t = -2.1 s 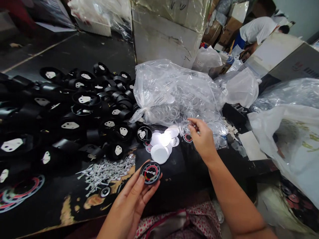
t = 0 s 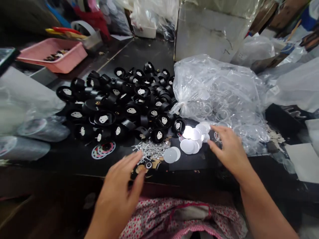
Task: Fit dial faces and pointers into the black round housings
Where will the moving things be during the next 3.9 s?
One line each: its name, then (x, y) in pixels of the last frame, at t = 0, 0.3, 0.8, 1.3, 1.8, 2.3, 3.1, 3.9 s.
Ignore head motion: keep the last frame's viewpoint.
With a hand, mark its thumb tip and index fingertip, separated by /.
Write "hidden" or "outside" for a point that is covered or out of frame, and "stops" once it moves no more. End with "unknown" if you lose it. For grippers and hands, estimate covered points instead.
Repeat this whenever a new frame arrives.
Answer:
black round gauge housing: (159, 135) (159, 135) (151, 176) (166, 158) (166, 156) (175, 156) (151, 172) (142, 164)
printed dial face with white back: (170, 155) (170, 155) (178, 149) (182, 155) (182, 154) (187, 159) (152, 171) (141, 163)
right hand: (206, 142)/(206, 129) (193, 151)/(189, 145) (180, 148)/(179, 148) (188, 152)/(185, 155) (180, 160)/(177, 147) (188, 153)/(183, 150) (172, 161)/(171, 160) (162, 149)/(163, 149)

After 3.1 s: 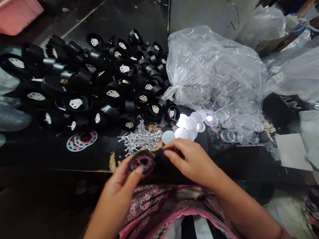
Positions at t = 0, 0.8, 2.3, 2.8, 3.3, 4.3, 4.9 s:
black round gauge housing: (143, 163) (131, 155) (158, 149) (155, 154) (177, 155) (183, 152) (182, 155)
printed dial face with white back: (143, 163) (129, 155) (158, 150) (157, 158) (179, 154) (184, 150) (184, 154)
small white pointer: hidden hidden (161, 151) (171, 153) (179, 155) hidden (183, 154)
thin metal press tool: (248, 145) (248, 145) (248, 145) (247, 145) (247, 144) hidden (225, 145)
left hand: (147, 161)/(146, 152) (130, 153)/(129, 147) (159, 153)/(158, 141) (161, 157)/(156, 148) (182, 152)/(183, 151) (184, 151)/(189, 149) (178, 151)/(185, 150)
right hand: (165, 152)/(164, 151) (154, 139)/(155, 139) (163, 149)/(165, 154) (162, 158)/(171, 164) (261, 139)/(256, 136) (189, 165)/(191, 177) (247, 144)/(244, 150)

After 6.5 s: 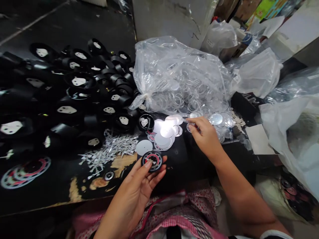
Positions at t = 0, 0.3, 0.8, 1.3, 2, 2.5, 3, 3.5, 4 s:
black round gauge housing: (152, 161) (153, 163) (138, 181) hidden hidden hidden hidden hidden hidden
black round gauge housing: (92, 140) (92, 140) (92, 140) (92, 140) (115, 165) (114, 164) (137, 161) (143, 163) (141, 170)
printed dial face with white back: (144, 147) (144, 147) (144, 147) (144, 147) (145, 145) (135, 164) (138, 163) (144, 166) (140, 173)
clear round lens cover: (190, 125) (150, 160) (133, 183) hidden hidden hidden hidden hidden hidden
left hand: (153, 158)/(156, 156) (150, 161)/(154, 151) (131, 189)/(133, 172) (93, 154)/(72, 133) (95, 165)/(107, 158) (95, 163)/(115, 151) (129, 162)/(133, 150) (136, 168)/(138, 155) (143, 172)/(144, 159)
right hand: (189, 126)/(184, 120) (159, 155)/(147, 151) (139, 170)/(145, 176) unknown

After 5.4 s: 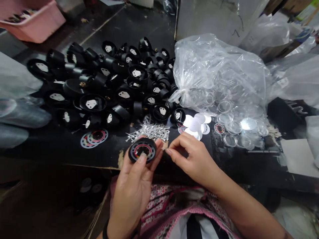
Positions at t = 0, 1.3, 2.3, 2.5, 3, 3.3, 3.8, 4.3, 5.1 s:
black round gauge housing: (143, 151) hidden (189, 154) (185, 150) (186, 153) (193, 153) (187, 151) (188, 153) (185, 161)
printed dial face with white back: (143, 151) hidden (189, 154) (185, 149) (186, 153) (193, 152) (187, 151) (188, 153) (185, 161)
small white pointer: (165, 149) hidden (188, 154) (187, 153) (186, 152) (193, 152) (191, 153) (188, 153) hidden
thin metal press tool: (260, 152) (260, 152) (198, 153) (217, 153) (249, 152) (252, 153) (257, 155) stops
clear round lens cover: hidden hidden hidden hidden (227, 118) (227, 118) (227, 118) (225, 116) (188, 160)
right hand: (166, 150)/(170, 154) (229, 152)/(231, 157) (206, 157)/(211, 178) (197, 153)/(198, 172) (267, 147)/(264, 148) (244, 153)/(237, 150) (192, 152)/(192, 154) (225, 121)/(219, 115) (190, 135)/(188, 148)

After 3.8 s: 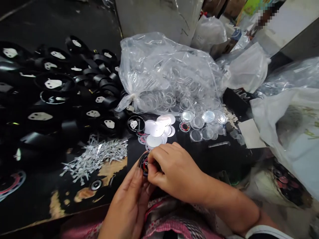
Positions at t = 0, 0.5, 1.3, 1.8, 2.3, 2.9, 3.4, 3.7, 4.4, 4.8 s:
black round gauge housing: (146, 165) (147, 166) (140, 180) hidden hidden hidden hidden hidden hidden hidden
black round gauge housing: (135, 124) (135, 124) (135, 124) (135, 124) (121, 156) (118, 168) (123, 166) (127, 169) (128, 174) (91, 190)
printed dial face with white back: (146, 165) (148, 166) (140, 180) hidden hidden hidden hidden hidden hidden hidden
printed dial face with white back: hidden hidden hidden hidden hidden (153, 141) (127, 168) (129, 170) (128, 178) (91, 191)
clear round lens cover: (187, 116) (186, 115) (135, 181) hidden hidden hidden hidden hidden hidden hidden
left hand: (144, 166)/(148, 159) (140, 166)/(144, 156) (149, 176)/(144, 156) unknown
right hand: (150, 164)/(152, 167) (188, 119)/(183, 114) (136, 149)/(142, 163) (117, 156)/(124, 155) (120, 164)/(119, 139) (152, 141)/(149, 135) (130, 161)/(134, 162) (127, 162)/(136, 162) (131, 170)/(142, 164) (122, 160)/(124, 162)

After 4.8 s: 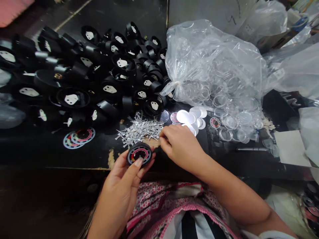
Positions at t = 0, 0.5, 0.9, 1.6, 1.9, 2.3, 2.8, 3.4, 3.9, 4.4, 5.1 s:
black round gauge housing: (140, 155) (139, 143) (147, 140) (155, 147) (162, 151) (192, 149) (192, 148) (192, 147) (197, 147) (186, 147) (195, 151)
printed dial face with white back: (140, 156) (141, 144) (148, 141) (157, 152) (160, 155) (188, 149) (189, 148) (189, 147) (192, 147) (182, 148) (191, 151)
small white pointer: hidden hidden (154, 145) (159, 152) (174, 151) (188, 149) (188, 148) (189, 147) (192, 147) (192, 149) (191, 151)
thin metal press tool: (252, 149) (252, 149) (252, 149) (252, 149) (252, 149) (245, 147) (239, 145) (229, 141) (245, 143) (260, 146) hidden
left hand: (142, 154)/(142, 147) (138, 142)/(139, 136) (148, 141)/(146, 133) (159, 151)/(158, 143) (162, 154)/(157, 145) (181, 146)/(188, 146) (188, 148)/(192, 148) (185, 145)/(191, 145) (189, 145)/(190, 142) (182, 147)/(181, 143) (188, 148)/(189, 143)
right hand: (161, 138)/(161, 141) (157, 140)/(160, 142) (159, 144)/(160, 149) (164, 151)/(170, 158) (170, 156)/(181, 163) (258, 142)/(256, 139) (201, 147)/(201, 161) (249, 139)/(252, 143) (242, 146)/(235, 142) (189, 148)/(189, 149) (230, 124)/(229, 120)

